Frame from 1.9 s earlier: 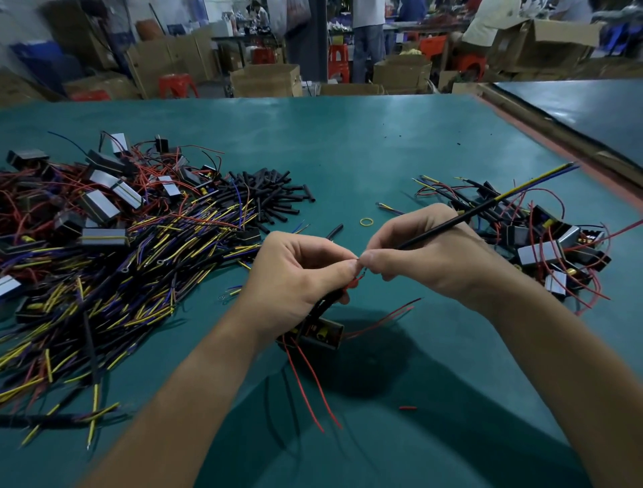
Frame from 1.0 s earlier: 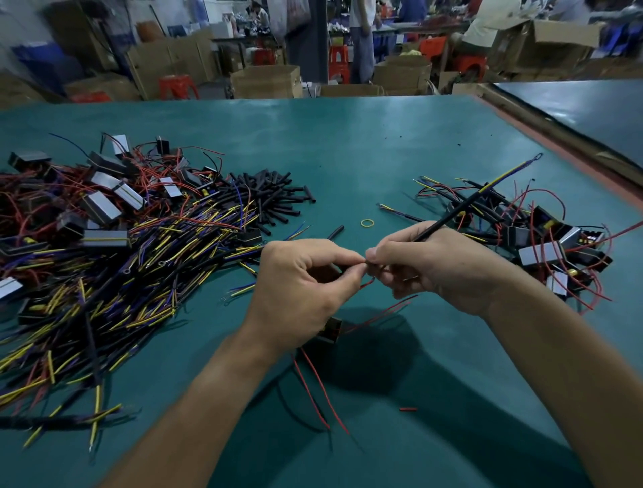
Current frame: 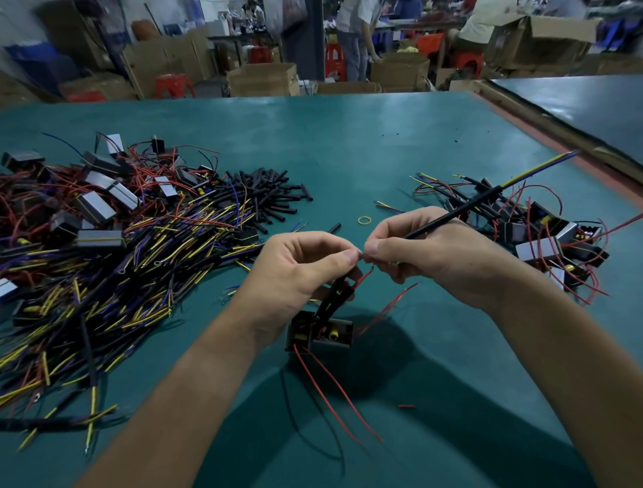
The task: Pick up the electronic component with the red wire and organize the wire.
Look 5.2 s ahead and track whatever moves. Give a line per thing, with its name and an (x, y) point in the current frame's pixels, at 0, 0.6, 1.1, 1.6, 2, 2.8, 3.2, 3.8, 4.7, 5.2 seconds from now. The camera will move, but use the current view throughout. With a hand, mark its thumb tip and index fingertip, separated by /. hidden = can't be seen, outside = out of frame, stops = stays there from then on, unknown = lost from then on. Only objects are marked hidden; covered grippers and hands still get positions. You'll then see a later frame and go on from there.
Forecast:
black electronic component with red wires: (320, 331) (320, 334) (320, 335) (315, 333) (309, 329) (331, 318) (337, 331) (339, 320) (340, 315) (341, 314)
black sleeved cable with yellow and purple wires: (464, 207) (451, 206) (456, 200) (460, 198) (450, 204) (425, 181) (419, 177) (458, 184) (460, 185) (454, 187)
left hand: (362, 259)/(366, 262) (357, 252)/(360, 263) (361, 263)/(364, 278) (361, 282)/(356, 267) (336, 248)/(338, 245) (363, 278)/(353, 266) (361, 289)/(361, 284) (358, 246)/(358, 258) (363, 260)/(354, 283) (360, 259)/(362, 271)
right hand: (361, 249)/(370, 263) (370, 220)/(365, 250) (370, 210)/(366, 242) (370, 205)/(365, 237) (364, 242)/(368, 240) (383, 200)/(376, 217) (377, 207)/(374, 219) (370, 213)/(380, 215) (364, 236)/(369, 224) (367, 238)/(369, 227)

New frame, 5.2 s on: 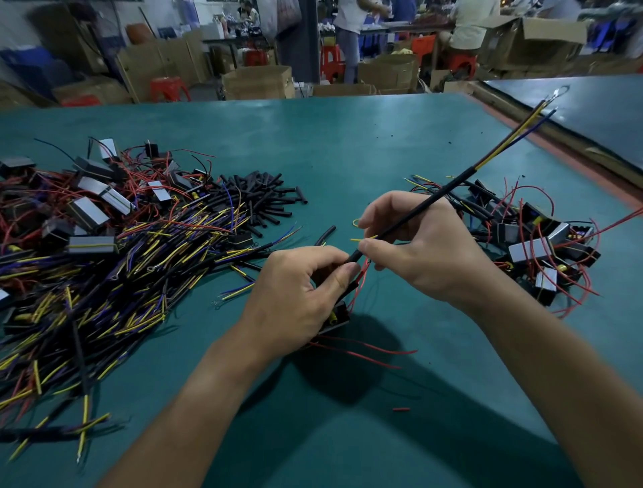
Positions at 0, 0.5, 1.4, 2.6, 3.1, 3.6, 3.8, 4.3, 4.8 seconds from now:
black electronic component with red wires: (335, 318) (332, 322) (332, 319) (329, 318) (328, 320) (324, 324) (321, 325) (318, 326) (315, 325)
black sleeved cable with yellow and purple wires: (445, 190) (442, 192) (441, 193) (442, 192) (438, 195) (430, 185) (429, 187) (414, 173) (319, 157)
left hand: (354, 263)/(355, 275) (350, 262)/(351, 270) (351, 269)/(356, 237) (350, 265)/(353, 249) (351, 266)/(349, 251) (353, 263)/(350, 256) (351, 259)/(348, 254) (347, 248)/(340, 234) (320, 224)/(322, 226)
right hand: (360, 242)/(362, 231) (352, 246)/(358, 235) (361, 241)/(363, 229) (356, 238)/(365, 230) (352, 242)/(363, 237) (360, 224)/(369, 238) (355, 227)/(362, 242) (367, 211)/(368, 221) (329, 267)/(332, 289)

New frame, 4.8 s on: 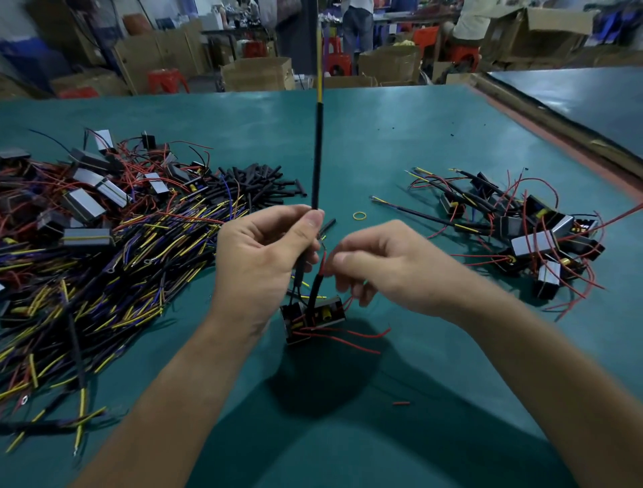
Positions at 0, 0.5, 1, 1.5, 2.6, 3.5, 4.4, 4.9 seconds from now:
black electronic component with red wires: (313, 318) (304, 320) (319, 325) (341, 324) (346, 329) (358, 341) stops
black sleeved cable with yellow and purple wires: (318, 146) (297, 136) (286, 132) (269, 136) (317, 148) (295, 163) (286, 164) (285, 169)
left hand: (319, 215)/(321, 217) (311, 206)/(313, 210) (306, 205)/(312, 207) (298, 202)/(309, 207) (324, 218)/(323, 216) (331, 245)/(323, 233) (332, 246)/(326, 235) (334, 250)/(330, 236)
right hand: (328, 259)/(331, 282) (311, 286)/(317, 287) (315, 263)/(312, 273) (324, 254)/(324, 265) (329, 263)/(336, 280) (337, 269)/(347, 289) (342, 279)/(349, 299) (339, 274)/(343, 293)

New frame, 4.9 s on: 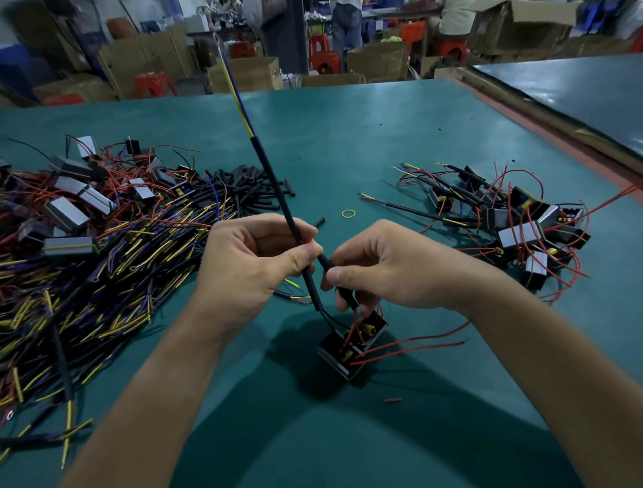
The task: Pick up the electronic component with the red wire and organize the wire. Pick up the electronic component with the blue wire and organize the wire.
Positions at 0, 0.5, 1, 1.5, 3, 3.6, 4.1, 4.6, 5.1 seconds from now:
black electronic component with red wires: (352, 344) (357, 344) (360, 346) (362, 347) (358, 345) (353, 344) (365, 288) (453, 256) (473, 223)
black sleeved cable with yellow and purple wires: (267, 170) (282, 170) (278, 170) (283, 169) (344, 143) (336, 158) (410, 122) (442, 148) (400, 181)
left hand: (321, 251)/(316, 237) (316, 242)/(320, 231) (322, 246)/(320, 228) (310, 228)/(315, 221) (350, 261)/(332, 240) (339, 247)/(331, 233) (321, 244)/(323, 242) (317, 246)/(317, 248) (312, 246)/(306, 238)
right hand: (328, 275)/(333, 293) (327, 270)/(340, 297) (327, 265)/(337, 288) (328, 261)/(342, 287) (339, 211)/(342, 223) (346, 227)/(337, 242) (379, 187)/(386, 198) (418, 194)/(443, 158) (347, 262)/(333, 245)

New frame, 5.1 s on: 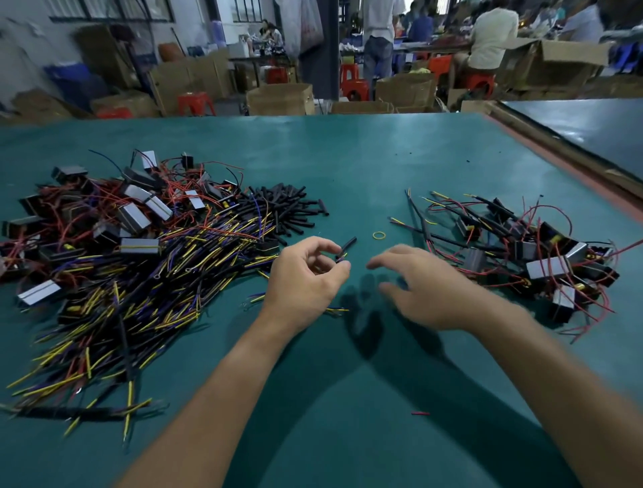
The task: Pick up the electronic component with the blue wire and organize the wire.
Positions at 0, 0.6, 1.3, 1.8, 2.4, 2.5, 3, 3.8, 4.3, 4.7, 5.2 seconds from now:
black and grey electronic component with blue wire: (140, 247) (140, 247) (138, 242) (249, 227) (351, 233) (386, 250) (419, 341) (419, 357) (400, 332) (376, 309) (388, 317)
left hand: (347, 262)/(343, 254) (252, 252)/(226, 214) (229, 248)/(235, 233) (199, 181)/(205, 179) (333, 162)/(343, 157) (361, 198)/(365, 193) (394, 288)/(398, 260) (404, 295)/(403, 284) (396, 278)/(385, 272) (384, 260)/(382, 250) (383, 263)/(374, 246)
right hand: (378, 280)/(365, 263) (410, 256)/(402, 248) (367, 283)/(359, 283) (368, 284)/(362, 292) (377, 228)/(369, 239) (396, 219)/(384, 235) (399, 253)/(396, 263) (405, 272)/(410, 283) (385, 274)/(394, 277) (386, 272)/(397, 269) (385, 263)/(400, 265)

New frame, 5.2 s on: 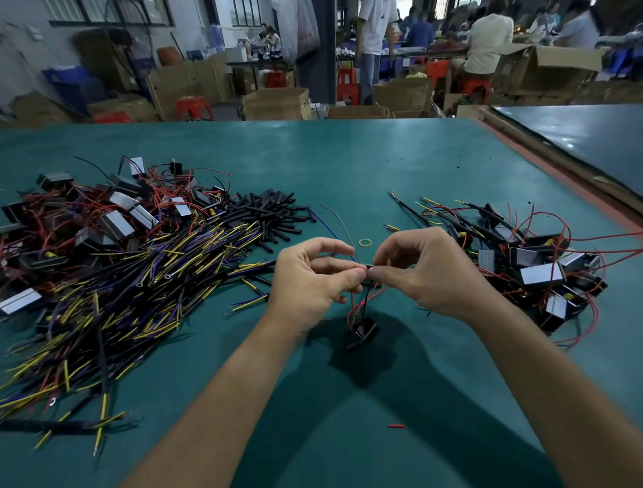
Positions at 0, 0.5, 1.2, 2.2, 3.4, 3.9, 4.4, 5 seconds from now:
black and grey electronic component with blue wire: (362, 329) (364, 326) (378, 297) (384, 302) (376, 314) (369, 328) stops
short black heat-shrink tube: hidden hidden hidden hidden hidden (333, 242) (336, 248) (350, 257)
left hand: (363, 272)/(353, 256) (363, 272)/(363, 274) (303, 275)/(292, 267) (269, 268)/(271, 268) (272, 235)/(275, 239) (332, 235)/(331, 235) (332, 237)/(333, 239) (347, 250)/(349, 248)
right hand: (366, 272)/(380, 275) (372, 269)/(379, 275) (390, 246)/(396, 258) (386, 252)/(394, 262) (372, 270)/(364, 284) (350, 282)/(341, 288) (353, 279)/(349, 289) (348, 290)/(371, 282)

